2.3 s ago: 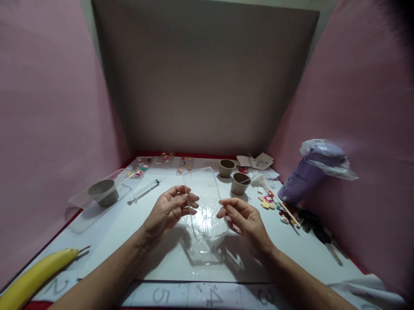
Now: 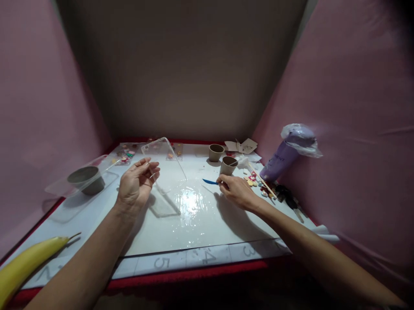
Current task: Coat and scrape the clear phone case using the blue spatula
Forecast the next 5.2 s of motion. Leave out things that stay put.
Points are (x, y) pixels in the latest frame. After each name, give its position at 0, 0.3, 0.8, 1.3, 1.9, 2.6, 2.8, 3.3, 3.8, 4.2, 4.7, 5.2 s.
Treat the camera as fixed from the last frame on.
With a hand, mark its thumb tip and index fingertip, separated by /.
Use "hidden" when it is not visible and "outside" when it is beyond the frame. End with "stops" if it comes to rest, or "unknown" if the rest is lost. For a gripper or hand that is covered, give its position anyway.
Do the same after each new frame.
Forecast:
clear phone case: (164, 161) (164, 162) (164, 164) (178, 173) (179, 180) (164, 164) (164, 164) (161, 165) (160, 164) (168, 167) (178, 183) (162, 168)
blue plastic spatula: (215, 183) (209, 190) (199, 208) (193, 174) (192, 188) (202, 194) (199, 208) (192, 187) (183, 215) (187, 189) (186, 183) (197, 190)
left hand: (150, 164)/(147, 160) (151, 165)/(148, 161) (152, 165)/(149, 161) (165, 169)/(161, 171) (166, 170)/(161, 172) (153, 165)/(147, 163) (153, 165)/(147, 163) (149, 163)/(143, 163) (148, 163)/(145, 162) (157, 168)/(156, 165) (167, 174)/(168, 174) (151, 165)/(151, 163)
right hand: (222, 185)/(217, 185) (218, 188)/(213, 193) (208, 207)/(206, 213) (205, 181)/(201, 182) (209, 199)/(199, 193) (212, 194)/(204, 197) (210, 205)/(203, 211) (201, 185)/(195, 190) (194, 212)/(190, 218) (198, 190)/(196, 193) (205, 189)/(195, 186) (206, 189)/(202, 192)

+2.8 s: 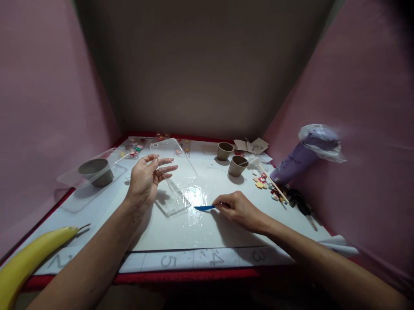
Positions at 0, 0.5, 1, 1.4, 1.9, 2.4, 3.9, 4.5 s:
clear phone case: (173, 160) (170, 161) (170, 160) (177, 163) (187, 180) (172, 164) (169, 162) (186, 186)
blue plastic spatula: (209, 208) (202, 185) (192, 213) (201, 187) (200, 181) (208, 188) (194, 229) (196, 180)
left hand: (162, 160)/(157, 157) (158, 158)/(153, 157) (157, 158)/(154, 157) (166, 163)/(165, 160) (176, 170)/(177, 170) (160, 160)/(161, 158) (155, 161)/(156, 158) (179, 171)/(181, 168)
right hand: (219, 205)/(212, 211) (210, 184)/(203, 188) (203, 211)/(198, 217) (210, 189)/(207, 192) (216, 188)/(206, 185) (216, 188)/(210, 190) (204, 227)/(200, 230) (209, 186)/(201, 183)

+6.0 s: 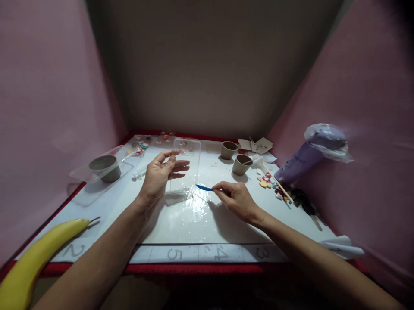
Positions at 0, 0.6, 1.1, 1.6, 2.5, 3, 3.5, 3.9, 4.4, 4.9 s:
clear phone case: (184, 165) (172, 157) (173, 159) (173, 159) (189, 177) (185, 174) (181, 170) stops
blue plastic spatula: (209, 189) (198, 194) (194, 215) (198, 204) (204, 170) (212, 185) (202, 242) (210, 226) (213, 229) (217, 229)
left hand: (177, 155)/(179, 153) (159, 153)/(163, 150) (159, 154)/(162, 151) (159, 156)/(163, 151) (182, 165)/(185, 165) (177, 163)/(179, 164) (172, 162)/(175, 161) stops
right hand: (217, 191)/(211, 192) (209, 191)/(202, 196) (203, 212)/(201, 216) (210, 203)/(204, 209) (215, 179)/(207, 177) (225, 194)/(217, 189) (218, 255)/(211, 253) (225, 240)/(215, 238) (227, 242)/(222, 248) (233, 244)/(225, 247)

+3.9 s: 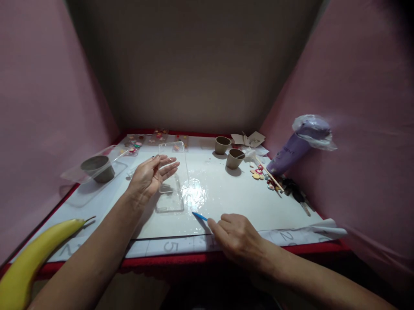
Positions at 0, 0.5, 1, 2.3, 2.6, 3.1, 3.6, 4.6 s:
clear phone case: (173, 166) (172, 166) (172, 166) (173, 167) (176, 168) (187, 175) (184, 175) (181, 170)
blue plastic spatula: (203, 218) (206, 221) (210, 221) (220, 221) (220, 197) (203, 169) (209, 175) (222, 213)
left hand: (161, 158)/(165, 157) (162, 158)/(165, 157) (163, 159)/(165, 157) (163, 159)/(166, 157) (165, 159)/(169, 158) (178, 160)/(180, 161) (176, 160)/(178, 163) (172, 161)/(174, 161)
right hand: (218, 230)/(208, 229) (220, 231)/(215, 238) (225, 233)/(218, 237) (235, 233)/(228, 237) (235, 208)/(224, 205) (211, 171)/(211, 176) (215, 177)/(220, 183) (238, 221)/(237, 231)

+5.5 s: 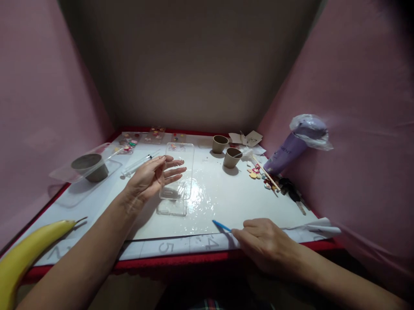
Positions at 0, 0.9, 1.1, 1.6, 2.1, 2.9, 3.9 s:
clear phone case: (178, 171) (177, 170) (178, 170) (178, 171) (178, 170) (181, 175) (170, 164)
blue plastic spatula: (224, 227) (224, 217) (221, 236) (229, 217) (230, 205) (200, 176) (208, 197)
left hand: (169, 161)/(171, 161) (169, 160)/(170, 161) (169, 160)/(171, 160) (168, 160)/(170, 161) (169, 161)/(171, 161) (171, 160)/(174, 160) (158, 156)/(161, 155)
right hand: (243, 239)/(244, 255) (242, 223)/(237, 231) (241, 245)/(236, 258) (246, 225)/(240, 233) (244, 212)/(243, 222) (207, 178)/(209, 182) (219, 201)/(220, 208)

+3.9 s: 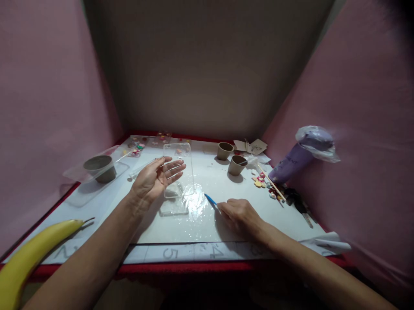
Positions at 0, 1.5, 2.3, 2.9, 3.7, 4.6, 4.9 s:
clear phone case: (179, 169) (186, 178) (173, 161) (170, 160) (172, 160) stops
blue plastic spatula: (213, 203) (207, 166) (198, 220) (203, 216) (193, 235) (207, 233) (196, 241)
left hand: (167, 160)/(170, 160) (180, 163)/(181, 166) (160, 156)/(164, 156) (158, 155)/(162, 156) (160, 156)/(163, 157) stops
right hand: (225, 208)/(225, 215) (215, 171)/(213, 174) (211, 223)/(206, 228) (216, 226)/(215, 236) (210, 247)/(209, 261) (222, 245)/(220, 259) (213, 256)/(211, 273)

